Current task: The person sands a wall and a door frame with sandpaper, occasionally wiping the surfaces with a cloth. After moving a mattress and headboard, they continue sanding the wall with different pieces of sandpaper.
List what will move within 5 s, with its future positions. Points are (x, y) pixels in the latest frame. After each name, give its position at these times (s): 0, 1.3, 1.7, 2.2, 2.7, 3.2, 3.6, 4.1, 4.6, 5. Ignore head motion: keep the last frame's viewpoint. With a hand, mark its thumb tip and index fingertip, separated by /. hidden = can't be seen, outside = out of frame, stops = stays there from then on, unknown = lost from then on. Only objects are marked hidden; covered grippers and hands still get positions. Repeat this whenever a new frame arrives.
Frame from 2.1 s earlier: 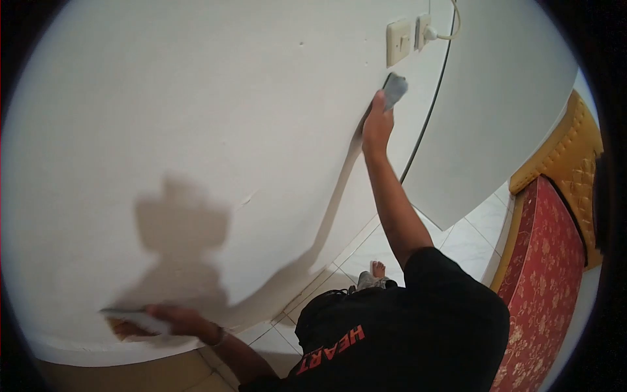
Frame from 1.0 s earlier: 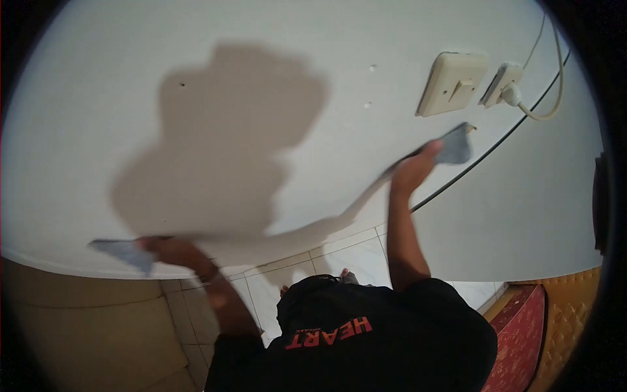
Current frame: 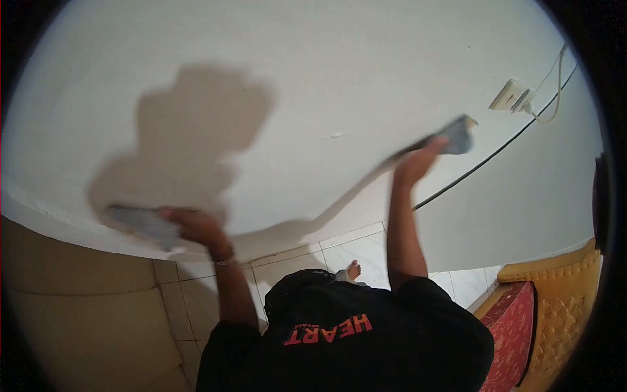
gray and tan sandpaper sheet: (454, 136) (431, 162) (421, 154) (420, 149) (419, 151) (400, 154) (431, 136) (435, 133) (463, 138) (483, 132)
gray and tan sandpaper sheet: (145, 225) (261, 202) (318, 184) (281, 190) (219, 219) (185, 228) (138, 227) (175, 201) (255, 156) (276, 151)
left hand: (173, 208)/(180, 205) (279, 193)/(258, 193) (317, 165)/(284, 174) (294, 182)/(276, 184) (243, 208)/(221, 204) (200, 219)/(183, 222) (160, 213)/(156, 207) (201, 188)/(192, 185) (291, 148)/(252, 148) (316, 139)/(282, 147)
right hand: (439, 140)/(425, 129) (422, 164)/(432, 156) (408, 165)/(421, 146) (404, 162)/(427, 143) (394, 162)/(423, 150) (368, 168)/(388, 157) (399, 138)/(395, 132) (410, 136)/(408, 133) (449, 135)/(444, 133) (469, 131)/(463, 129)

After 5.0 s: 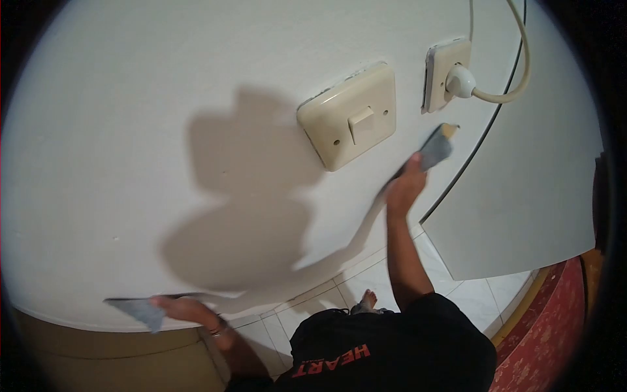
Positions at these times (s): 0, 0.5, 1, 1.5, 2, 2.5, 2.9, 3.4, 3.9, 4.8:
gray and tan sandpaper sheet: (437, 147) (386, 170) (278, 224) (139, 285) (146, 231) hidden hidden hidden hidden (256, 258)
gray and tan sandpaper sheet: (139, 312) (140, 308) (120, 317) (109, 311) (89, 311) (33, 308) (27, 305) (30, 316) (27, 294) (166, 307)
left hand: (155, 299)/(163, 287) (156, 301)/(152, 291) (128, 316)/(117, 314) (124, 309)/(104, 310) (98, 310)/(78, 311) (36, 304)/(31, 312) unknown
right hand: (408, 161)/(406, 154) (356, 187)/(357, 178) (249, 241)/(285, 225) (149, 295)/(129, 286) (162, 258)/(136, 236) unknown

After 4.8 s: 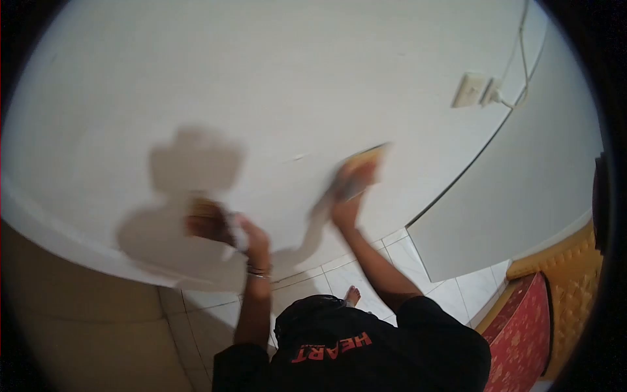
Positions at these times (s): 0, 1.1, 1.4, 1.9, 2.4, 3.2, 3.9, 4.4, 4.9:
gray and tan sandpaper sheet: (361, 170) (389, 162) (466, 142) (427, 144) (354, 160) (457, 144) (409, 264) (444, 343) (486, 325)
gray and tan sandpaper sheet: (216, 221) (322, 194) (178, 244) (156, 265) (194, 244) (218, 245) (330, 226) (395, 258) (430, 275)
left hand: (233, 218)/(202, 216) (340, 187)/(303, 192) (216, 224)/(213, 229) (174, 254)/(181, 251) (201, 237)/(189, 236) (251, 226)/(240, 225) (340, 233)/(323, 226) (336, 336)/(331, 332) (431, 279)/(427, 280)
right hand: (341, 175)/(368, 165) (381, 171)/(391, 150) (452, 150)/(444, 147) (403, 158)/(398, 152) (323, 183)/(334, 166) (445, 150)/(453, 143) (411, 276)/(410, 275) (438, 349)/(435, 351) (485, 328)/(479, 333)

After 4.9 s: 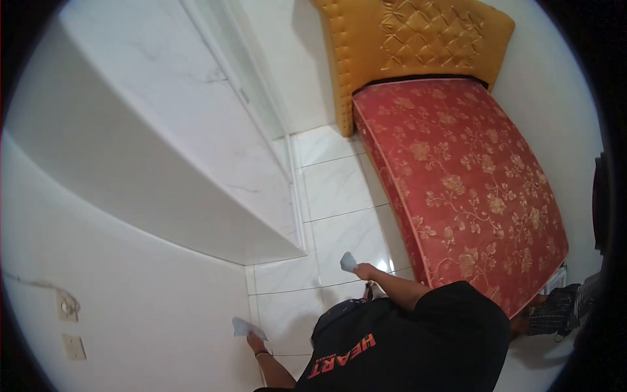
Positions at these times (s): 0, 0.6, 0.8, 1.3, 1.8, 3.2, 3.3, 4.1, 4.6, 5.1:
gray and tan sandpaper sheet: (349, 262) (398, 230) (406, 192) (375, 127) (313, 41) (306, 13) (311, 14) (296, 9) (290, 27) (287, 5)
gray and tan sandpaper sheet: (247, 328) (300, 264) (281, 165) (289, 142) (263, 57) (242, 17) (244, 16) (249, 12) (252, 23) (239, 16)
left hand: (249, 330)/(252, 329) (288, 260)/(285, 262) (287, 167)/(285, 174) (294, 143)/(293, 145) (268, 56)/(271, 64) (250, 17)/(246, 18) (251, 15)/(246, 16) (253, 12)/(244, 12) (258, 22)/(248, 22) (246, 15)/(238, 17)
right hand: (349, 270)/(356, 273) (397, 234)/(399, 238) (403, 195)/(406, 199) (370, 127)/(372, 132) (312, 43)/(313, 46) (301, 12)/(309, 10) (305, 13)/(314, 13) (287, 11)/(294, 6) (282, 32)/(282, 26) (281, 11)/(282, 4)

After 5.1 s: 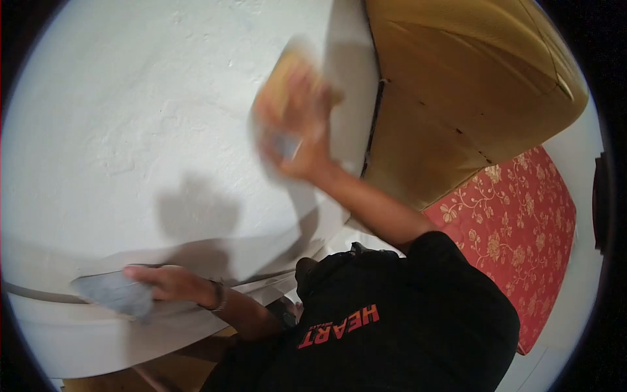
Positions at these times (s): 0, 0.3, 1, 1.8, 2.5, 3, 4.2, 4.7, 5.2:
gray and tan sandpaper sheet: (292, 100) (264, 173) (147, 45) hidden hidden hidden hidden hidden hidden
gray and tan sandpaper sheet: (116, 293) (157, 252) (44, 231) hidden hidden hidden hidden hidden (58, 283)
left hand: (128, 267)/(110, 282) (166, 227)/(132, 248) (57, 211)/(25, 242) unknown
right hand: (262, 139)/(255, 100) (251, 199)/(224, 192) (120, 100)/(97, 46) unknown

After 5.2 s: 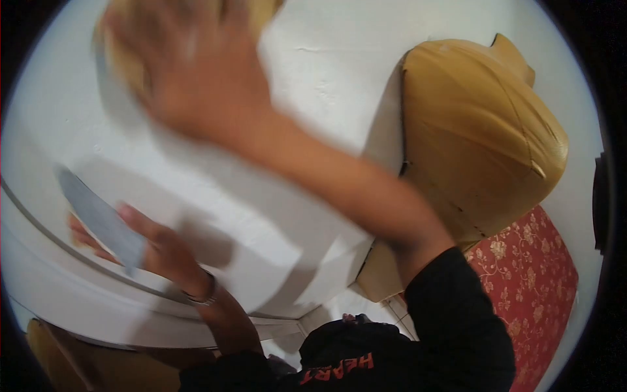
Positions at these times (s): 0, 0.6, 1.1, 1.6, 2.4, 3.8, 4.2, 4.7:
gray and tan sandpaper sheet: (176, 29) (333, 157) (393, 174) (391, 185) (317, 189) (243, 160) hidden hidden
gray and tan sandpaper sheet: (101, 220) (190, 247) (240, 257) (242, 263) (150, 249) (135, 213) (71, 256) (64, 222)
right hand: (144, 96)/(140, 48) (306, 180)/(308, 144) (378, 184)/(386, 164) (377, 190)/(384, 171) (299, 211)/(295, 184) (244, 182)/(223, 153) unknown

